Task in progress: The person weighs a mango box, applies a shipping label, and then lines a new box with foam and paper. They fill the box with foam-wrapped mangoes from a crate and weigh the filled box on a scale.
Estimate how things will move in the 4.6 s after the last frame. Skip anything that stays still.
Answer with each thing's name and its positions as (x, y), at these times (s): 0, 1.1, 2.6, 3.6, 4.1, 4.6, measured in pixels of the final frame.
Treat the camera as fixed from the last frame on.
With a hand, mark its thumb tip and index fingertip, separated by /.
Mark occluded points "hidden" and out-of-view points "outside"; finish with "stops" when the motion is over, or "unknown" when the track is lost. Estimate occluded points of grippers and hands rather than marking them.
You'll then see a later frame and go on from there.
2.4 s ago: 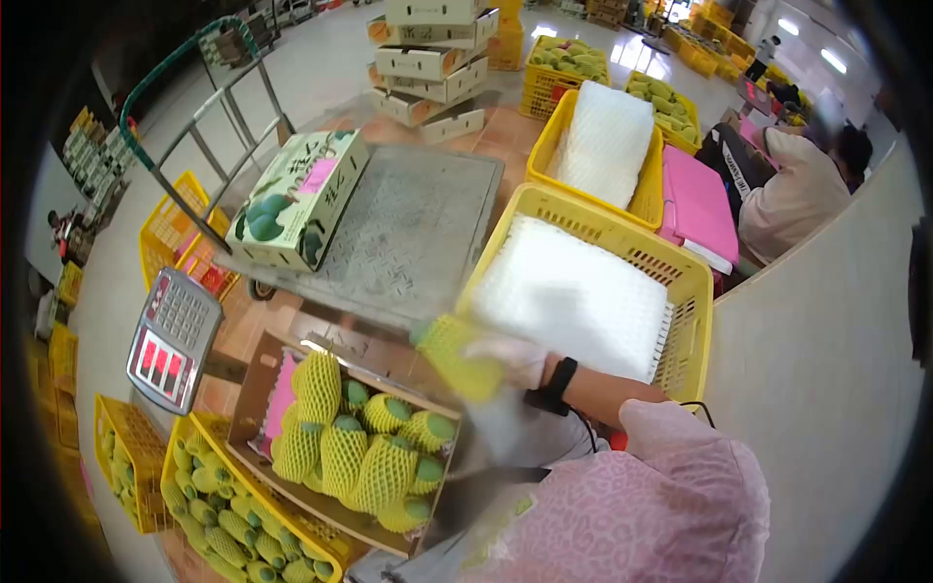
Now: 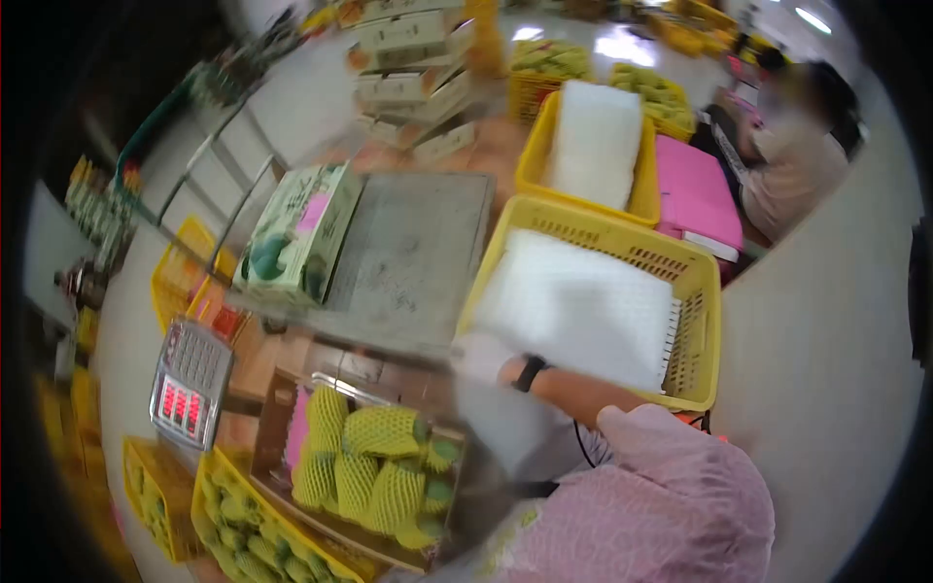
green mango in yellow foam net: (385, 431) (385, 431) (400, 519) (325, 574) outside outside
green mango in yellow foam net: (312, 474) (312, 474) (312, 474) (312, 474) (309, 472) (260, 466)
green mango in yellow foam net: (327, 420) (327, 420) (327, 420) (327, 420) (324, 425) (362, 433)

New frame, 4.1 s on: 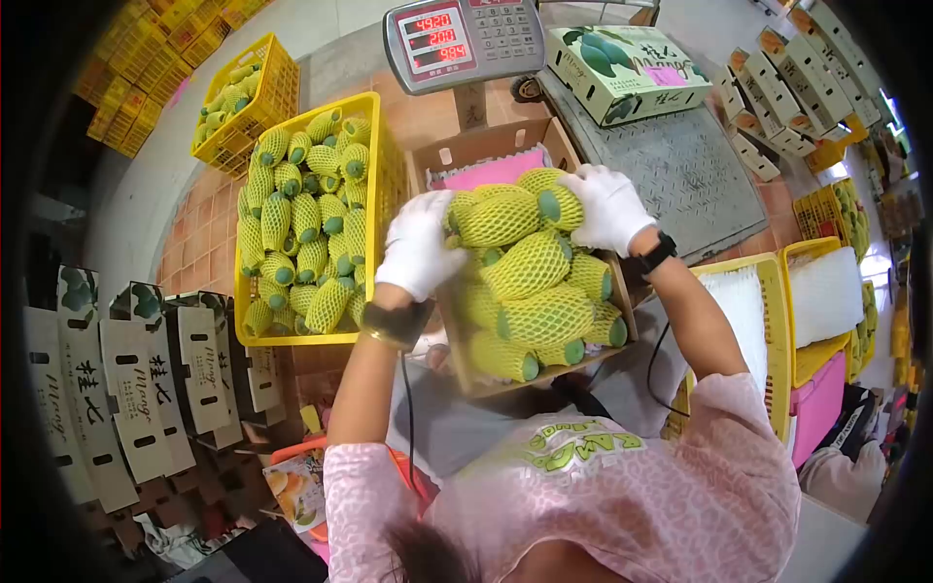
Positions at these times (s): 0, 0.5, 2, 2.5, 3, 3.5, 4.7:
green mango in yellow foam net: (500, 216) (466, 160) (523, 156) (522, 160) (536, 154) stops
green mango in yellow foam net: (566, 204) (606, 252) (582, 257) stops
green mango in yellow foam net: (526, 265) (526, 265) (526, 265) (526, 265) (540, 255) (506, 260) (487, 165)
left hand: (458, 250)/(448, 193) (482, 193)/(451, 151) (517, 218)/(501, 186) (520, 224)/(507, 191) (548, 282)/(537, 224) (502, 254)/(471, 216) (476, 199)/(470, 195)
right hand: (582, 228)/(566, 185) (573, 238)/(591, 184) (522, 162)/(527, 141) (524, 166)/(531, 145) (559, 139)/(564, 99) (519, 313)/(514, 235) (483, 182)/(481, 162)

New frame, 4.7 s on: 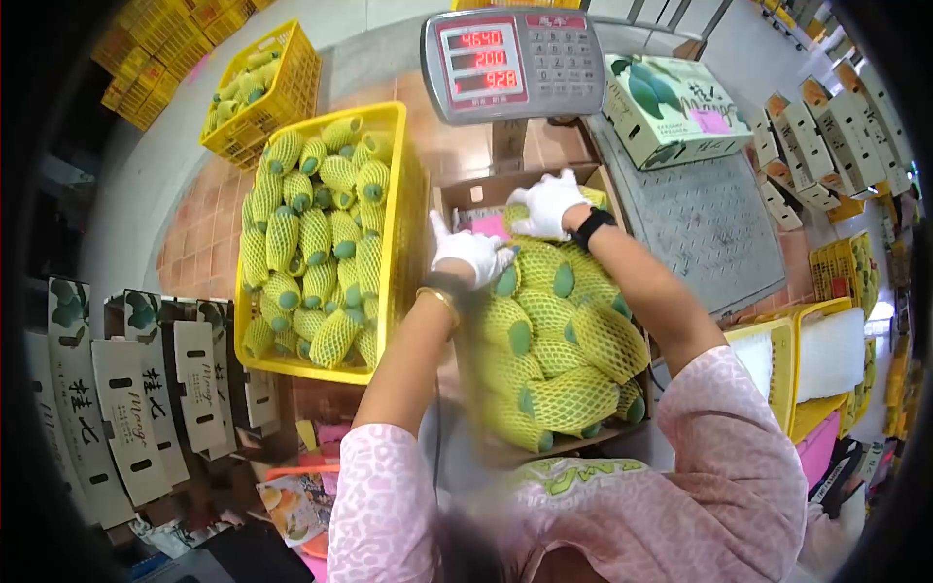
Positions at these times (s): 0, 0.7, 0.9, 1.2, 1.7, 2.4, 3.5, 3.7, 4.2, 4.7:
green mango in yellow foam net: (608, 340) (608, 340) (608, 340) (608, 340) (608, 340) (608, 340) (608, 340) (608, 340) (608, 340) (614, 371)
green mango in yellow foam net: (525, 216) (538, 222) (538, 222) (538, 222) (538, 222) (538, 222) (547, 240) (549, 250) (553, 243) (553, 243)
green mango in yellow foam net: (571, 399) (571, 399) (578, 399) (556, 422) (564, 364) (475, 220) (491, 234) (495, 244) (496, 240) (475, 235)
left hand: (509, 253)/(500, 243) (587, 411)/(579, 342) (571, 435)/(575, 372) (565, 482)/(526, 402) (544, 347)/(525, 309) (472, 329)/(455, 272) (530, 223)/(527, 209) (537, 234)/(533, 220) (537, 234)/(534, 217) (540, 233)/(536, 213)
right hand: (518, 233)/(516, 206) (537, 212)/(550, 165) (633, 271)/(643, 225) (599, 478)/(612, 416) (559, 424)/(594, 324) (470, 238)/(481, 197) (543, 216)/(545, 211) (547, 227)/(546, 221) (578, 247)/(553, 223) (605, 363)/(593, 364)

